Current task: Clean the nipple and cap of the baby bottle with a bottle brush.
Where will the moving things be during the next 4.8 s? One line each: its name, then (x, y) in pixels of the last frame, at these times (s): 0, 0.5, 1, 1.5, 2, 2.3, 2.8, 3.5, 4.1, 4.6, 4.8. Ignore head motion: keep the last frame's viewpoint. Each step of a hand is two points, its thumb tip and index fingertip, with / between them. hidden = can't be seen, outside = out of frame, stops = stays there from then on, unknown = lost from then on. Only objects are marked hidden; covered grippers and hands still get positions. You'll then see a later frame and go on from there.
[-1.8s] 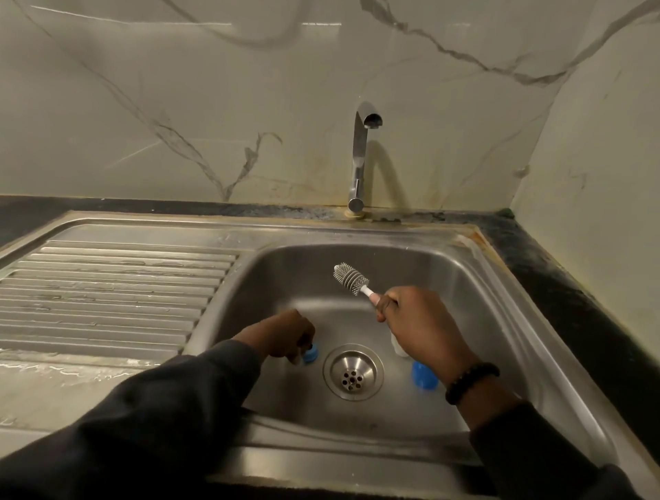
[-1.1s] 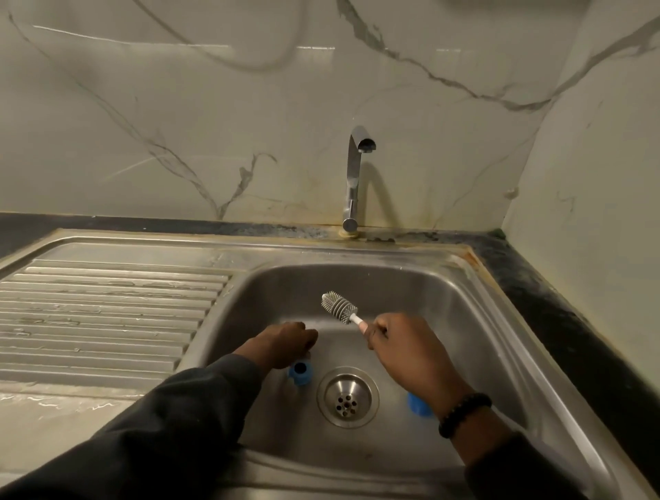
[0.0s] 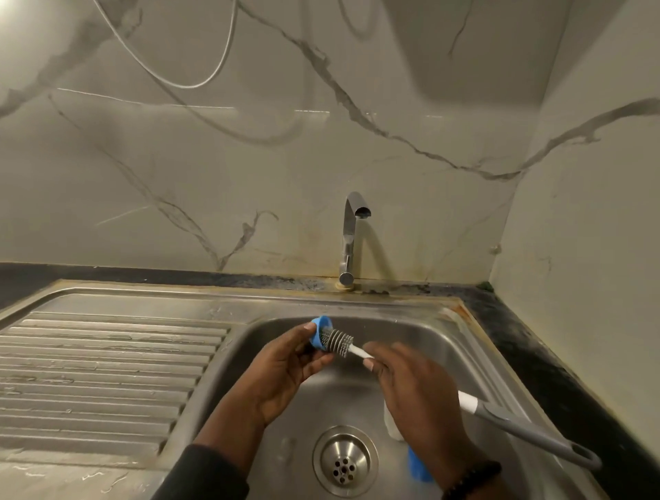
white and grey bottle brush: (359, 352) (359, 337) (358, 334) (351, 337) (351, 343) (346, 348) (371, 330) (351, 343) (380, 330) (360, 336) (354, 341)
blue screw ring: (321, 332) (327, 329) (324, 322) (320, 323) (321, 325) (319, 320) (312, 326) (322, 340) (330, 328) (326, 325) (324, 313)
left hand: (313, 330)/(325, 326) (318, 323)/(335, 320) (318, 319)/(330, 310) (313, 320)/(325, 310) (317, 323)/(328, 314) (310, 316)/(325, 310) (326, 334)/(316, 310) (344, 349)/(327, 313) (343, 341)/(328, 319) (326, 328)/(326, 315) (314, 323)/(319, 311)
right hand: (366, 358)/(363, 346) (383, 366)/(365, 330) (378, 354)/(362, 321) (369, 361)/(353, 332) (362, 356)/(349, 328) (356, 354)/(346, 325) (377, 340)/(374, 316) (359, 352)/(350, 327) (386, 343)/(383, 323) (369, 347)/(365, 324) (362, 349)/(356, 325)

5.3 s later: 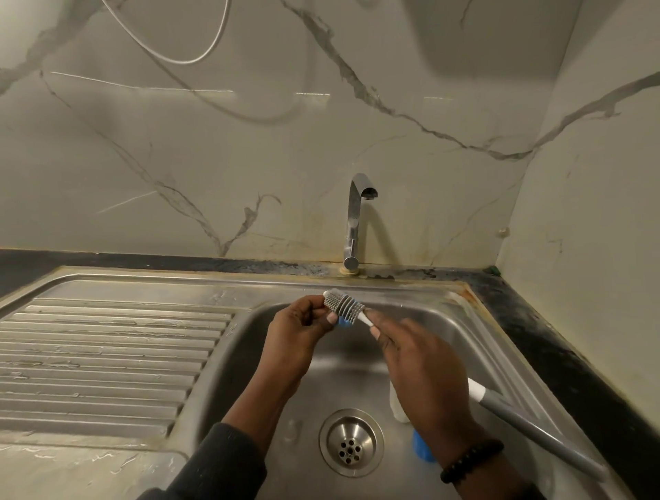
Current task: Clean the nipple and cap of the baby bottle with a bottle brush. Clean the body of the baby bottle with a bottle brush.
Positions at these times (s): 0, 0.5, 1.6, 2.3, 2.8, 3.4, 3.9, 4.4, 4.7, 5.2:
white and grey bottle brush: (365, 320) (396, 313) (369, 322) (389, 315) (376, 317) (397, 304) (393, 322) (383, 332) (381, 335) (419, 322)
blue screw ring: (344, 321) (344, 299) hidden (351, 303) (340, 311) (342, 308) (314, 333) (312, 367) (302, 382) (301, 389)
left hand: (334, 318)/(338, 300) (337, 311)/(340, 299) (348, 321)/(348, 308) (348, 317)/(345, 303) (340, 318)/(340, 299) (330, 312)/(338, 298) (330, 335)/(323, 320) (313, 381)/(321, 358) (302, 392)/(307, 373) (356, 360)/(358, 329)
right hand: (377, 328)/(369, 306) (403, 322)/(399, 308) (378, 325)/(372, 302) (399, 317)/(393, 304) (383, 323)/(380, 301) (403, 318)/(398, 298) (401, 326)/(394, 312) (391, 336)/(384, 322) (389, 336)/(383, 324) (428, 322)/(423, 312)

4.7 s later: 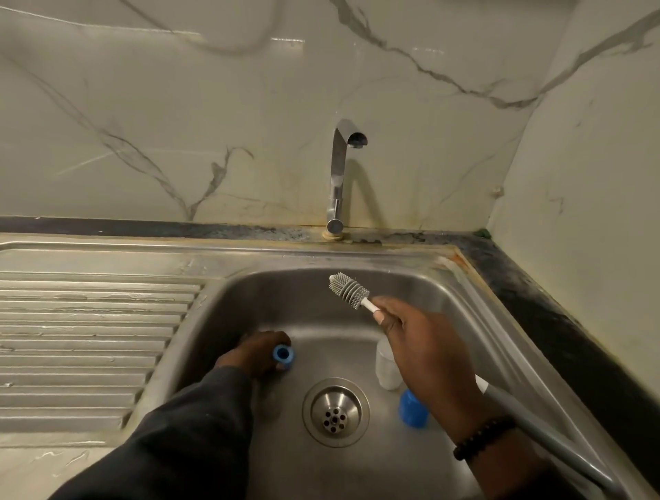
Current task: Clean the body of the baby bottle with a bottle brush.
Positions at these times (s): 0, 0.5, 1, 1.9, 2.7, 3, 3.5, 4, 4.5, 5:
white and grey bottle brush: (369, 305) (411, 290) (413, 293) (388, 302) (371, 323) (370, 296) (350, 299) (345, 309) (350, 308) (334, 323)
translucent baby bottle body: (387, 365) (387, 365) (387, 365) (296, 281) (288, 278) (301, 278) (282, 265) (292, 272) (309, 258) (291, 274)
left hand: (283, 363)/(289, 343) (341, 330)/(343, 298) (383, 361)/(401, 328) (268, 261)/(279, 271) (272, 257)/(274, 264) (290, 256)/(285, 256) (265, 244)/(273, 243) (285, 247)/(284, 243) (322, 264)/(324, 265) (295, 259)/(298, 264)
right hand: (378, 306)/(371, 293) (422, 290)/(416, 278) (424, 292)/(419, 287) (392, 305)/(393, 315) (378, 344)/(398, 338) (389, 307)/(386, 309) (362, 311)/(370, 317) (360, 315)/(375, 335) (353, 317)/(345, 311) (343, 331)/(334, 333)

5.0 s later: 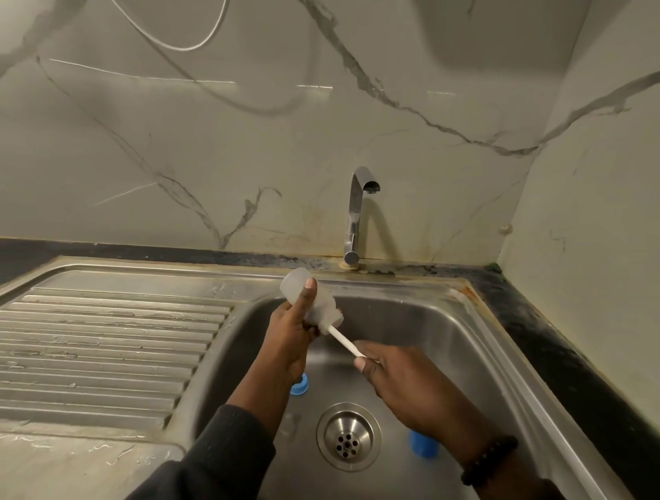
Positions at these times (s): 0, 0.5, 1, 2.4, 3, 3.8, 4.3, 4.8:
white and grey bottle brush: (349, 345) (356, 351) (358, 338) (365, 310) (374, 304) (368, 296) (363, 308) (412, 291)
translucent baby bottle body: (312, 300) (268, 289) (317, 295) (352, 292) (362, 297) (350, 291) (342, 292) (337, 286)
left hand: (315, 287)/(317, 292) (261, 274)/(275, 282) (313, 279)/(323, 285) (347, 319)/(332, 295) (354, 324)/(346, 298) (323, 296)/(349, 305) (320, 305)/(344, 314) (345, 306)/(333, 309)
right hand: (356, 352)/(348, 355) (371, 365)/(370, 376) (370, 347)/(362, 336) (382, 329)/(371, 289) (397, 326)/(388, 285) (401, 337)/(385, 284) (396, 336)/(377, 290) (426, 310)/(424, 275)

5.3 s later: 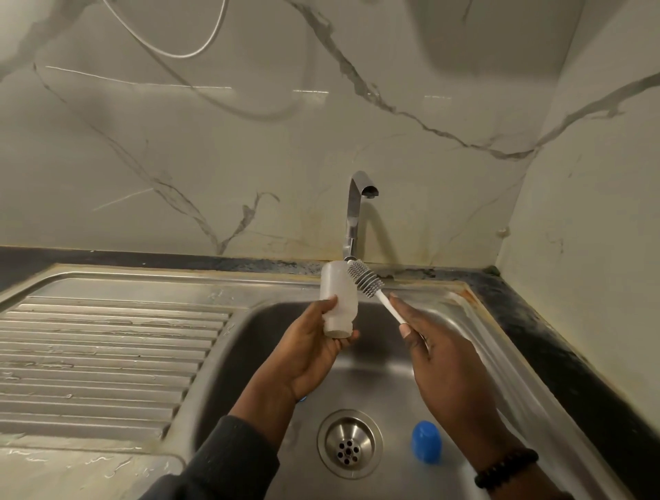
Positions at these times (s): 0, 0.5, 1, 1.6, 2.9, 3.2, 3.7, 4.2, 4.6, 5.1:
white and grey bottle brush: (390, 306) (356, 324) (392, 293) (401, 300) (383, 311) (352, 333) (357, 346) (370, 336) (361, 332) (359, 330)
translucent baby bottle body: (338, 298) (314, 291) (343, 309) (345, 309) (323, 317) (299, 319) (283, 319) (329, 307) (319, 309) (339, 312)
left hand: (341, 302)/(346, 298) (347, 329)/(327, 295) (368, 335)/(336, 294) (366, 335)/(345, 289) (303, 283)/(334, 295) (285, 290)/(310, 301) (259, 300)/(282, 307) (315, 274)/(314, 281) (304, 278)/(317, 288) (329, 284)/(331, 276)
right hand: (404, 325)/(395, 292) (379, 345)/(361, 309) (415, 327)/(406, 282) (420, 320)/(412, 281) (394, 328)/(384, 296) (374, 352)/(355, 323) (374, 362)/(353, 332) (368, 358)/(384, 369) (366, 330)/(373, 345) (379, 329)/(383, 363)

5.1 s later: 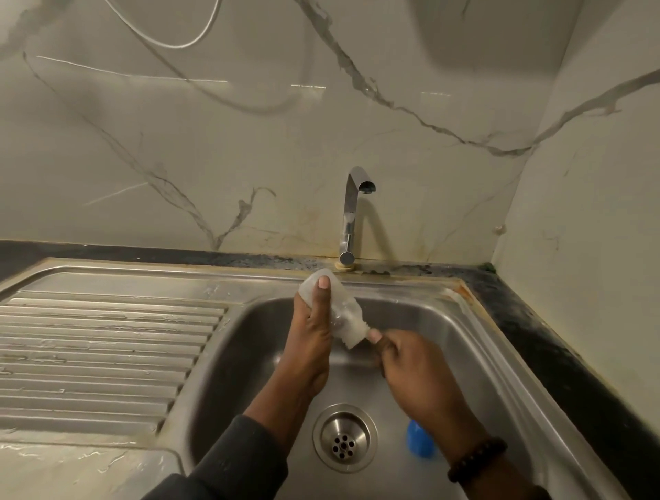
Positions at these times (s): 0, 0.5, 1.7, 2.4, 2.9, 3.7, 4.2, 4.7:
white and grey bottle brush: (356, 326) (345, 338) (427, 314) (424, 319) (433, 314) (386, 314) (360, 315) (345, 323)
translucent baby bottle body: (335, 307) (283, 302) (394, 365) (399, 385) stops
blue dome bottle cap: (420, 439) (420, 439) (420, 439) (420, 439) (420, 439) (301, 298) (328, 306) (319, 297)
left hand: (325, 279)/(328, 272) (259, 285)/(279, 285) (393, 379)/(383, 340) (410, 417)/(412, 341) (407, 435)/(431, 429) (290, 291)/(304, 293) (324, 293)/(333, 293) (308, 288)/(320, 286)
right hand: (375, 324)/(379, 358) (358, 342)/(369, 356) (439, 319)/(442, 332) (435, 324)/(438, 332) (442, 316)/(447, 315) (395, 325)/(402, 341) (392, 341)/(373, 301) (363, 355)/(352, 316)

